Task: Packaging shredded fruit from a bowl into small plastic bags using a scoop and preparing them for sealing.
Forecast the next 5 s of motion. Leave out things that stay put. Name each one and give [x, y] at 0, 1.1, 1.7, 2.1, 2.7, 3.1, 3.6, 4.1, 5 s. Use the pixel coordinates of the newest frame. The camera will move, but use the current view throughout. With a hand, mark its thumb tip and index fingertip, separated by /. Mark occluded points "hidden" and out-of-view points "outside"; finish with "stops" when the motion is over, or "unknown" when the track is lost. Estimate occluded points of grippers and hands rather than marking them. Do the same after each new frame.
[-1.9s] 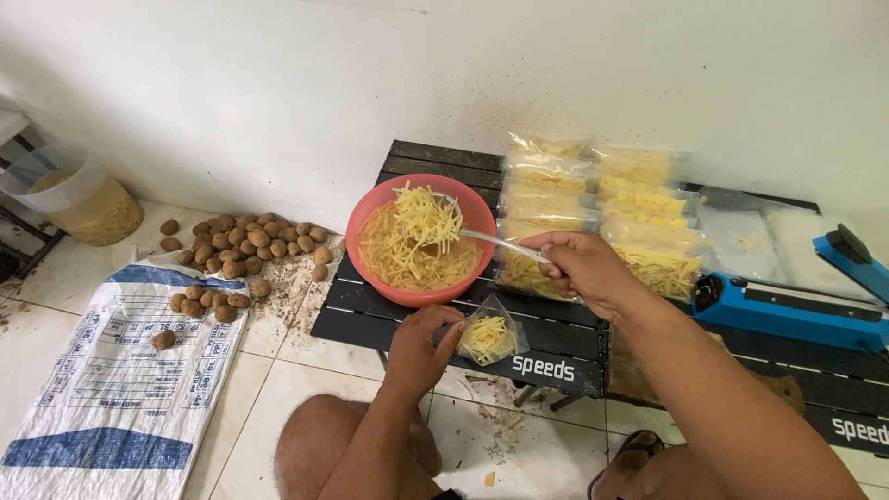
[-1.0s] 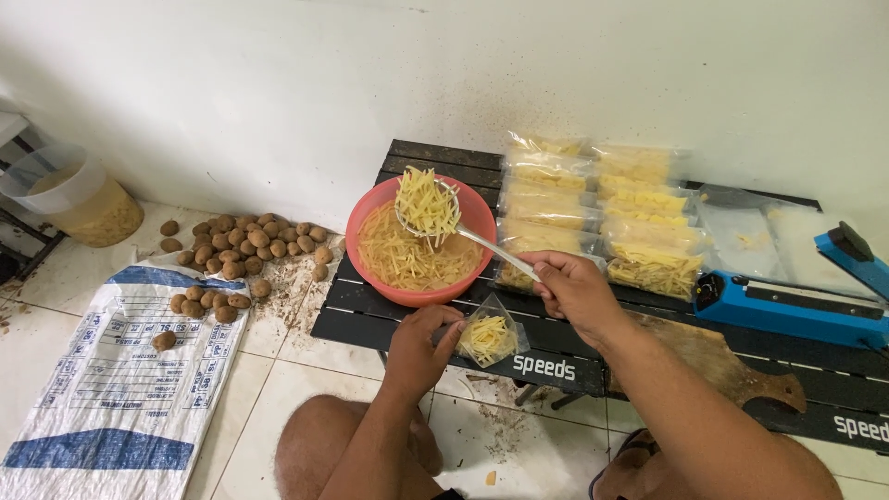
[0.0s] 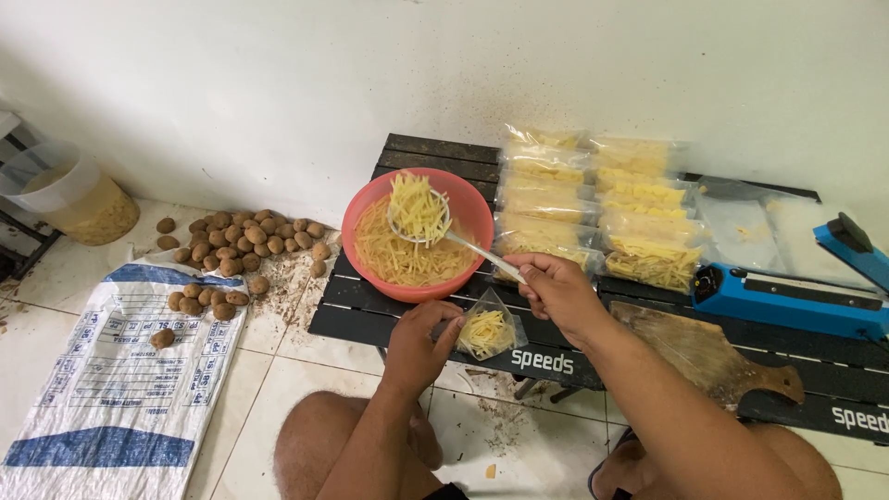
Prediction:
metal strainer scoop: [449, 235] [450, 235] [452, 236] [454, 239] [462, 233] [463, 230] [462, 231] [470, 233] [471, 234]
right hand: [526, 267]/[507, 258] [526, 271]/[509, 260] [532, 272]/[515, 261] [534, 276]/[515, 264] [540, 273]/[522, 260] [542, 268]/[522, 255] [537, 271]/[520, 259] [544, 273]/[527, 262] [544, 275]/[528, 265]

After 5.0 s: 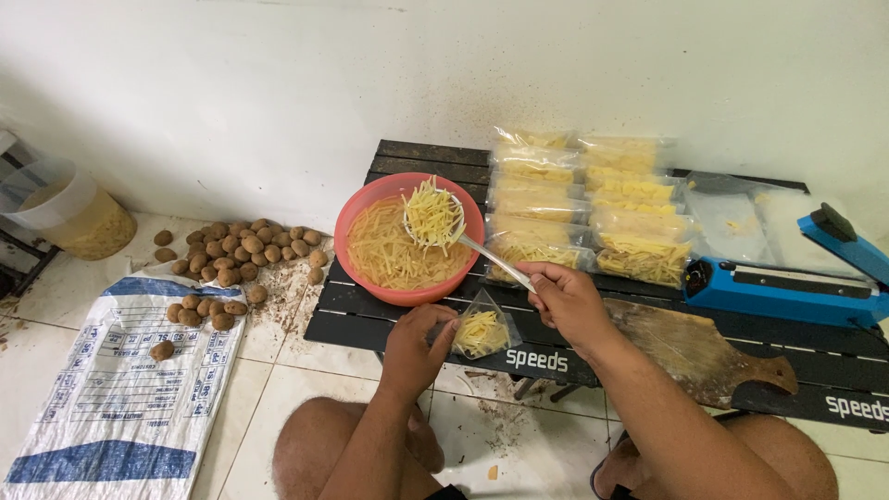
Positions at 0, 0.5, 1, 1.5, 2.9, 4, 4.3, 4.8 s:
metal strainer scoop: [461, 237] [469, 210] [466, 236] [464, 239] [459, 243] [452, 230] [445, 241] [455, 237]
right hand: [535, 275]/[519, 266] [552, 260]/[532, 245] [541, 277]/[522, 266] [540, 281]/[520, 267] [534, 284]/[516, 271] [531, 269]/[514, 256] [525, 277]/[507, 265] [531, 278]/[514, 263]

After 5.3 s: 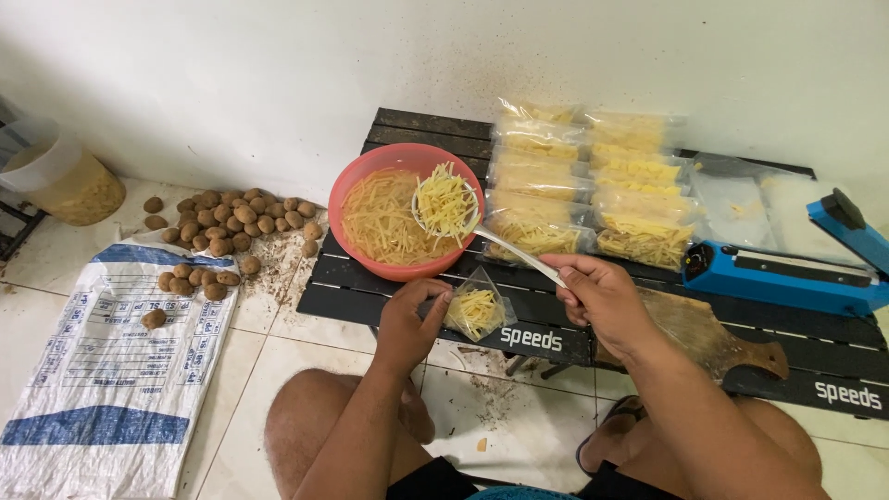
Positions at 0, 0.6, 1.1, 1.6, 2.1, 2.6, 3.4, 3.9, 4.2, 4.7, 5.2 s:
metal strainer scoop: [476, 229] [476, 221] [497, 255] [525, 296] [521, 308] [515, 294] [507, 276] [502, 296] [498, 296] [507, 286] [507, 297]
left hand: [449, 294]/[451, 299] [428, 280]/[438, 278] [426, 281]/[437, 279] [428, 280]/[440, 279] [429, 282]/[437, 277] [428, 281]/[434, 275] stops
right hand: [564, 270]/[543, 256] [563, 267]/[542, 252] [603, 301]/[578, 284] [634, 341]/[602, 323] [627, 331]/[595, 313] [613, 297]/[574, 287] [611, 265]/[584, 273] [604, 364]/[570, 327] [605, 373]/[571, 335] [624, 369]/[590, 335] [623, 367]/[595, 340]

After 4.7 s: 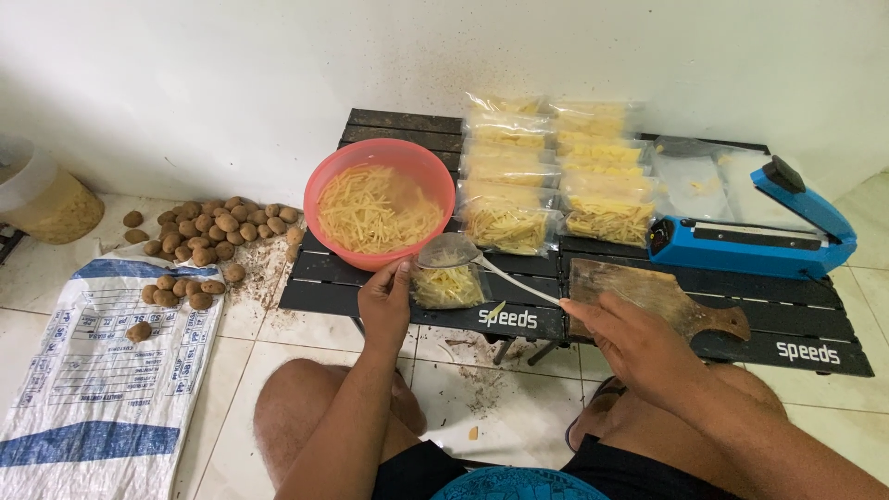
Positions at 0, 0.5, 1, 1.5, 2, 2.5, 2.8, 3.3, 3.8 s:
metal strainer scoop: [481, 258] [481, 267] [487, 251] [480, 207] [413, 205] stops
right hand: [594, 327]/[561, 299] [592, 323]/[565, 302] [602, 332]/[570, 297] [585, 271]/[560, 250] [525, 200]/[518, 194] [502, 334]/[502, 316] [490, 316]/[492, 320] [493, 264]/[480, 250] [504, 270]/[493, 271]

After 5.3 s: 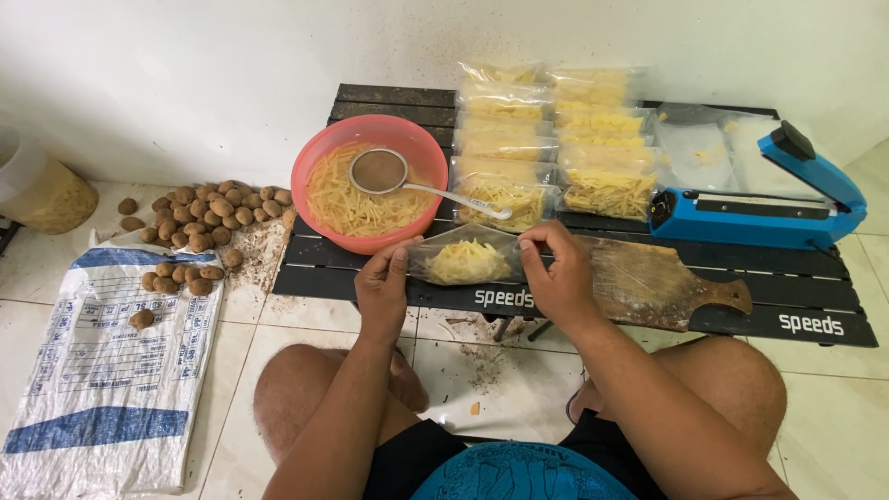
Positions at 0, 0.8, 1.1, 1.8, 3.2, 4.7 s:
metal strainer scoop: [406, 185] [406, 185] [406, 185] [406, 185] [425, 186] [407, 195]
right hand: [525, 236]/[518, 241] [519, 249]/[514, 252] [535, 241]/[530, 243] [509, 253]/[512, 237] [474, 175]/[470, 185] [483, 189]/[468, 189]

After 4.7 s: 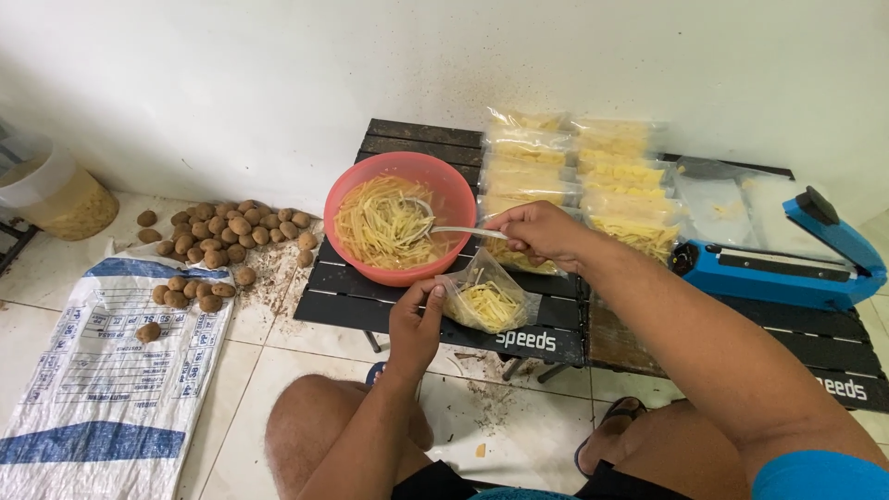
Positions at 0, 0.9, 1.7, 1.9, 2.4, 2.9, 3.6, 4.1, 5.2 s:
metal strainer scoop: [433, 229] [449, 213] [447, 224] [445, 229] [447, 223] [448, 216] [451, 224] [446, 221] [450, 214]
right hand: [508, 228]/[492, 226] [532, 229]/[514, 223] [529, 243]/[510, 238] [525, 243]/[506, 239] [525, 242]/[509, 238] [529, 236]/[512, 231] [531, 238]/[515, 235] stops

